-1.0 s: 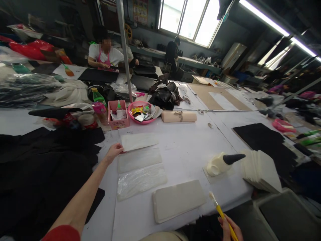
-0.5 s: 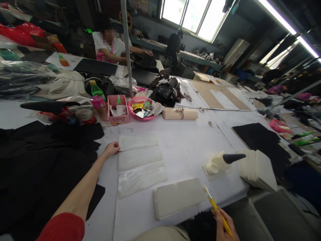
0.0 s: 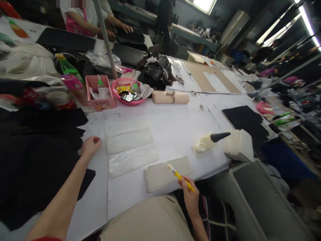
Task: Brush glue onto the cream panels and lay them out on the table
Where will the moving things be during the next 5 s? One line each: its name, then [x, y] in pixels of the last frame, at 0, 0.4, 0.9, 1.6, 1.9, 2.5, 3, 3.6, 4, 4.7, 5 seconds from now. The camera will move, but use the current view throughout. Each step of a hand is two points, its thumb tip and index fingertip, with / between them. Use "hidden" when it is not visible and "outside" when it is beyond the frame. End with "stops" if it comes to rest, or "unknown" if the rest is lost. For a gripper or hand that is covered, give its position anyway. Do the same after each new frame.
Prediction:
yellow-handled glue brush: [181, 178] [198, 169] [213, 154] [213, 160] [213, 164] [211, 160] [180, 184] [173, 187] [204, 180] [185, 177] [165, 181]
right hand: [183, 180]/[181, 178] [199, 169]/[197, 167] [213, 154]/[210, 153] [215, 162]/[212, 159] [217, 164]/[214, 162] [217, 159]/[213, 161] [184, 183]/[181, 182] [176, 187]/[174, 186] [205, 181]/[203, 179] [187, 180]/[184, 177] [170, 181]/[167, 180]

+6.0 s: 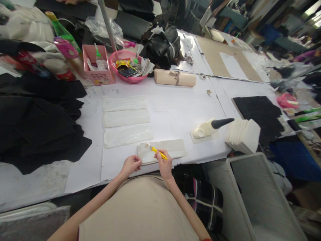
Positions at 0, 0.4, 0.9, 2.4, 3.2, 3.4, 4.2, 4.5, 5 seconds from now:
yellow-handled glue brush: [156, 151] [180, 149] [157, 162] [193, 163] [186, 157] [190, 159] [190, 154] [168, 156] [189, 161]
right hand: [160, 153]/[158, 152] [183, 150]/[182, 150] [159, 165]/[156, 163] [194, 166]/[190, 163] [185, 161]/[182, 158] [189, 160]/[186, 157] [189, 156]/[186, 153] [168, 159]/[166, 157] [190, 164]/[187, 162]

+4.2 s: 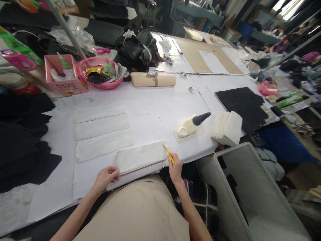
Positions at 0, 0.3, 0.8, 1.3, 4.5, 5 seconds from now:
yellow-handled glue brush: [170, 155] [146, 161] [169, 162] [158, 172] hidden hidden
left hand: [121, 170]/[118, 173] [121, 171]/[118, 173] [121, 170]/[118, 173] [121, 170]/[118, 173] [62, 101]/[63, 102] unknown
right hand: [168, 157]/[165, 155] [146, 164]/[144, 162] [170, 166]/[167, 164] [159, 175]/[157, 173] unknown

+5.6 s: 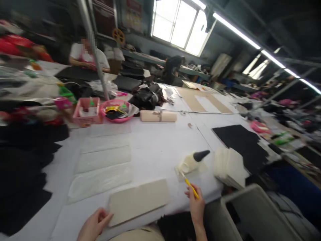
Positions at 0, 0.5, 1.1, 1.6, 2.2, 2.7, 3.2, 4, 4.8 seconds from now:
yellow-handled glue brush: [190, 185] [190, 173] [192, 181] [196, 182] [153, 197] [134, 218] [127, 220] [168, 211] [167, 206]
left hand: [115, 211]/[107, 220] [115, 213]/[107, 222] [114, 215]/[106, 223] [114, 213]/[108, 220] [111, 214]/[107, 220] [112, 216]/[109, 218] stops
right hand: [191, 188]/[191, 184] [190, 173]/[188, 173] [191, 183]/[189, 180] [196, 181]/[196, 181] [155, 197]/[154, 197] [133, 223]/[134, 223] [129, 224]/[127, 224] [167, 215]/[166, 213] [166, 209]/[165, 206]

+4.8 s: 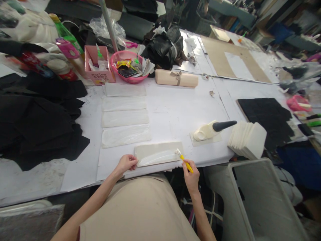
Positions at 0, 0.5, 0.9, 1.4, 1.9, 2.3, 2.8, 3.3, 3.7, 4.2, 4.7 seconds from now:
yellow-handled glue brush: [185, 161] [155, 155] [149, 157] [188, 155] [186, 155] [188, 160] [145, 159] [148, 173] [177, 165] [171, 158] [185, 156]
right hand: [184, 163]/[183, 161] [157, 157]/[155, 156] [151, 160]/[149, 159] [189, 158]/[188, 157] [185, 157]/[185, 156] [186, 162]/[185, 160] [146, 164]/[143, 161] [149, 177]/[145, 175] [177, 166]/[176, 164] [173, 160]/[172, 158] [185, 160]/[182, 156]

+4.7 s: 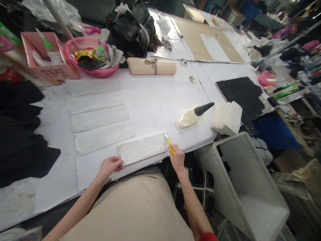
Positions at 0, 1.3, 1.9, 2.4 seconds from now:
yellow-handled glue brush: [170, 145] [149, 167] [156, 158] [162, 153]
right hand: [170, 149]/[168, 146] [150, 169]/[147, 166] [159, 159]/[157, 158] [163, 156]/[162, 153]

